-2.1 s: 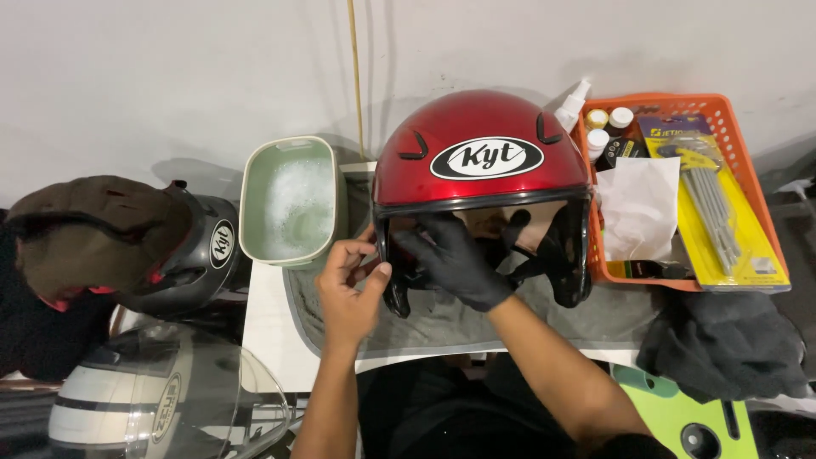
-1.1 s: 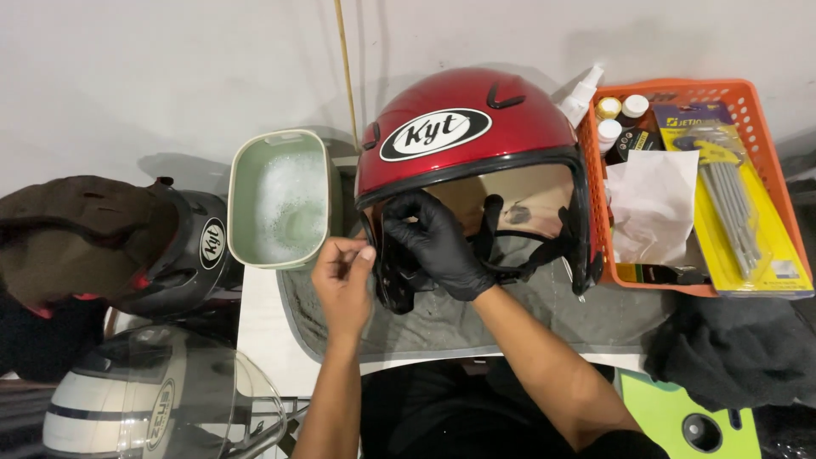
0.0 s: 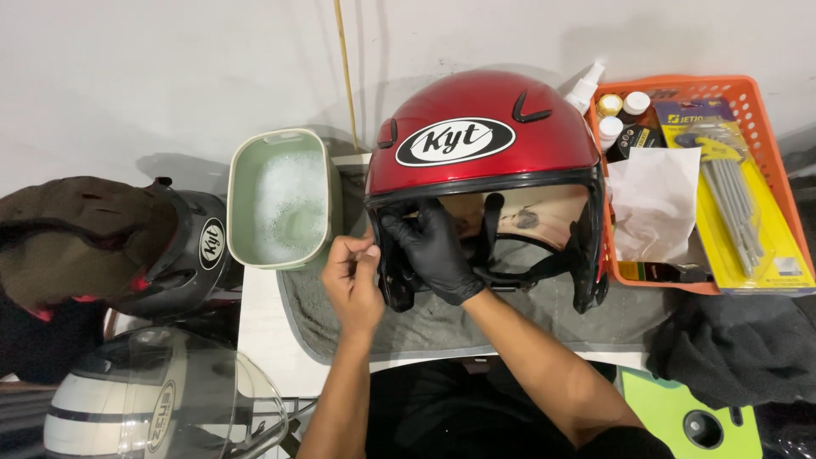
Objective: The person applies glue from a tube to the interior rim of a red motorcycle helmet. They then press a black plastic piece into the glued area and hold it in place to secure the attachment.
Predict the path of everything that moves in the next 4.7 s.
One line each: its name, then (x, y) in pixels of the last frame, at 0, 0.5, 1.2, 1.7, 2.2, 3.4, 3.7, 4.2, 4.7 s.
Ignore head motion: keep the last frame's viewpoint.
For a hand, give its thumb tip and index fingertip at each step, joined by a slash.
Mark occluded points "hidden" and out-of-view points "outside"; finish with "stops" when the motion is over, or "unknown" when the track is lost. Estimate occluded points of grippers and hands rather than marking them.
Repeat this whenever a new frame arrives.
red KYT motorcycle helmet: (483, 175) (489, 172) (495, 172) (504, 182) (507, 173) (479, 190) (477, 205) (464, 205) (473, 204)
left hand: (372, 247)/(374, 247) (375, 248)/(377, 247) (381, 252)/(385, 250) (386, 258)/(391, 253) (400, 250)/(382, 227) (411, 310)/(355, 239) (429, 344)/(397, 335) (428, 335)/(436, 328) (439, 333)/(448, 329)
right hand: (379, 212)/(384, 209) (381, 211)/(383, 200) (388, 227)/(388, 205) (392, 243)/(394, 216) (413, 238)/(409, 233) (452, 333)/(451, 323) (458, 351)/(457, 344) (462, 353)/(462, 342) (453, 352)/(466, 331)

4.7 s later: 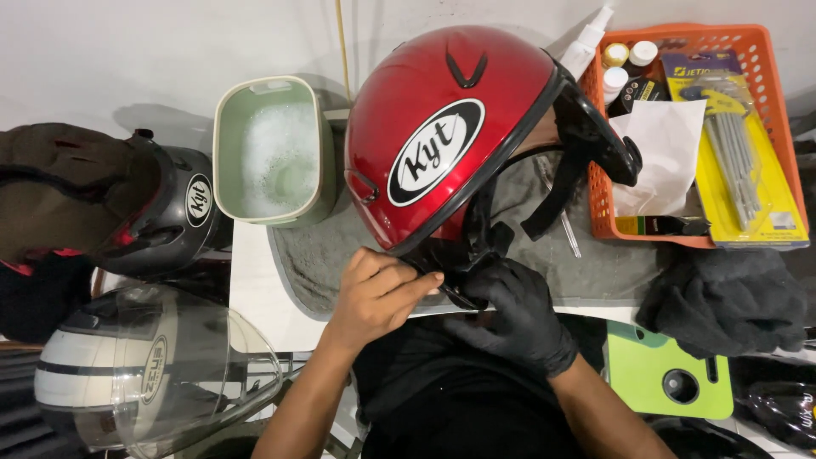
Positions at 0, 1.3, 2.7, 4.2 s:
red KYT motorcycle helmet: (469, 153) (467, 144) (476, 141) (506, 96)
left hand: (432, 283)/(441, 280) (441, 283)/(447, 274) (444, 275)/(457, 271) (505, 164)/(449, 37)
right hand: (446, 305)/(458, 284) (446, 291)/(449, 276) (453, 286)/(458, 272) (530, 225)/(531, 214)

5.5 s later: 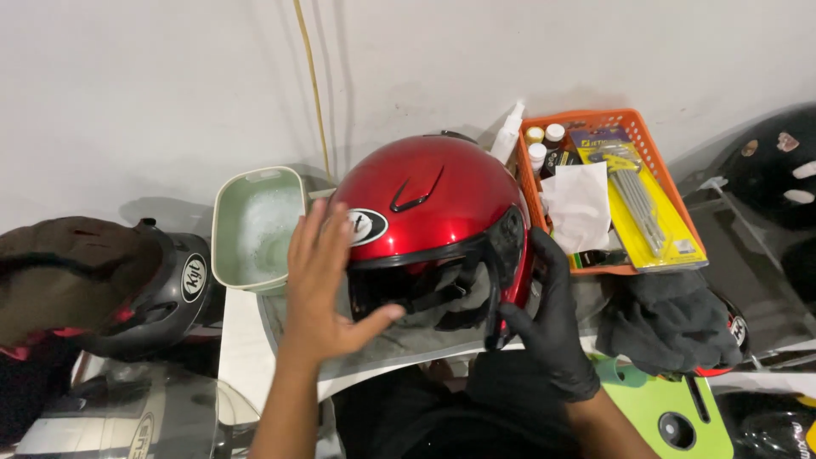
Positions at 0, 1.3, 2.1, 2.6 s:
left hand: (407, 309)/(349, 217) (438, 311)/(426, 321) (429, 309)/(420, 320) (435, 307)/(429, 310)
right hand: (498, 304)/(541, 230) (494, 236)/(509, 180) (491, 238)/(506, 182) (478, 243)/(498, 184)

